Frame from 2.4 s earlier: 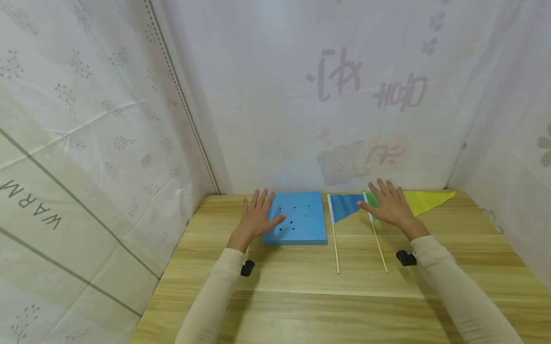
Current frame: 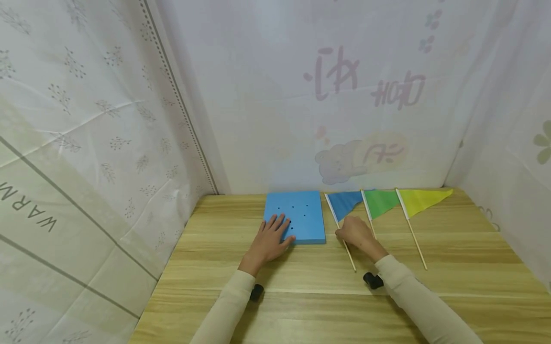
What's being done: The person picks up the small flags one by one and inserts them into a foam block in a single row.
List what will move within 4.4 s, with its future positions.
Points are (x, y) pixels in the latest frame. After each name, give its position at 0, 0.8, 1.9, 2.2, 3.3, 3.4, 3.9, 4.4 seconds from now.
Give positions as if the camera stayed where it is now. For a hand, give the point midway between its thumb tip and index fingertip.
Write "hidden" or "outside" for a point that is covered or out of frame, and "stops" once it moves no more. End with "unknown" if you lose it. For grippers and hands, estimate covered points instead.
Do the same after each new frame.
small blue flag: (340, 205) (343, 201) (348, 186) (346, 176) (336, 155) (334, 152) (323, 150) (314, 154)
right hand: (337, 237) (338, 234) (336, 220) (336, 216) (325, 201) (324, 199) (314, 192) (303, 187)

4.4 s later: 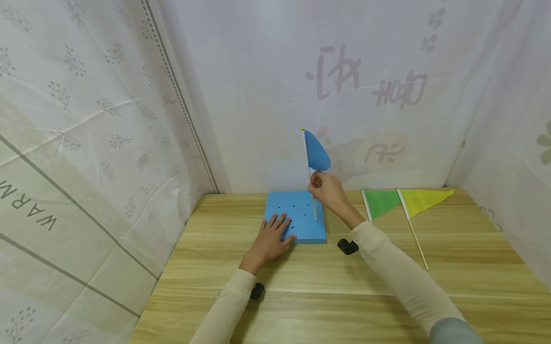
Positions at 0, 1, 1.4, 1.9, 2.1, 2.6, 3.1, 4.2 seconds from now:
small blue flag: (315, 154) (294, 146) (289, 148) (280, 152) (280, 154) (276, 159) (277, 159) (275, 163)
right hand: (304, 186) (281, 178) (275, 178) (268, 181) (267, 182) (265, 186) (267, 187) (310, 185)

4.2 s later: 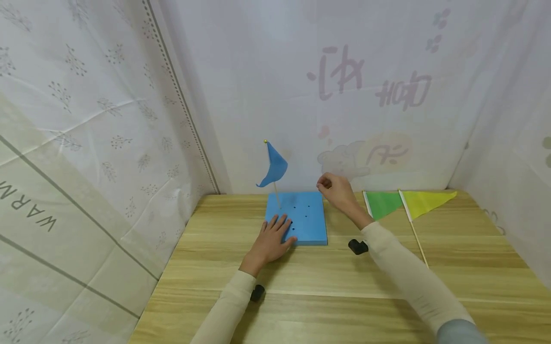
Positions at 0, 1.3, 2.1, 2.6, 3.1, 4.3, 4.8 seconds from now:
small green flag: (379, 205) (379, 205) (379, 205) (379, 206) (381, 205) (375, 176) (371, 158)
right hand: (312, 186) (370, 206) (371, 234) (375, 237) (375, 238) (368, 215) (364, 205)

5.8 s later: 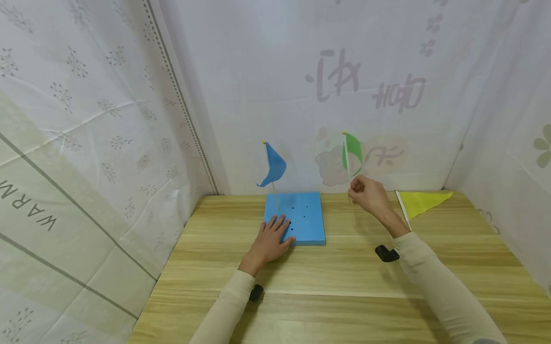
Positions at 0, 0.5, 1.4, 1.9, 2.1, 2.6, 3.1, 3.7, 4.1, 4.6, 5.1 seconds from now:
small green flag: (351, 149) (341, 145) (323, 139) (312, 139) (307, 140) (302, 146) (298, 154) (298, 156) stops
right hand: (345, 191) (335, 187) (312, 179) (300, 178) (296, 178) (288, 179) (284, 185) (285, 187) (293, 188) (316, 188) (347, 195)

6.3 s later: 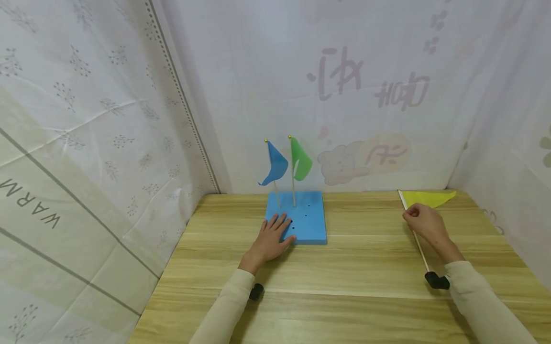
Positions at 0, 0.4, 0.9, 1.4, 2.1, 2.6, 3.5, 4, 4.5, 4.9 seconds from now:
small yellow flag: (419, 199) (419, 199) (419, 202) (424, 204) (415, 198) (400, 185) (398, 162) (387, 151) (375, 144) (360, 139)
right hand: (401, 216) (408, 227) (411, 233) (409, 235) (403, 227) (392, 212) (381, 196) (369, 190) (354, 184) (341, 180)

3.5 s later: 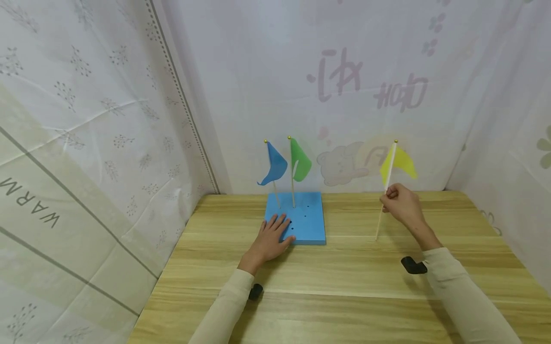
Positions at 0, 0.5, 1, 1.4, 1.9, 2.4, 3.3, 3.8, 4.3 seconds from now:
small yellow flag: (397, 162) (386, 152) (374, 145) (359, 140) (348, 137) (337, 138) (323, 138) (319, 141) (318, 142)
right hand: (380, 197) (368, 190) (353, 184) (340, 181) (328, 176) (317, 176) (307, 175) (303, 176) (302, 177)

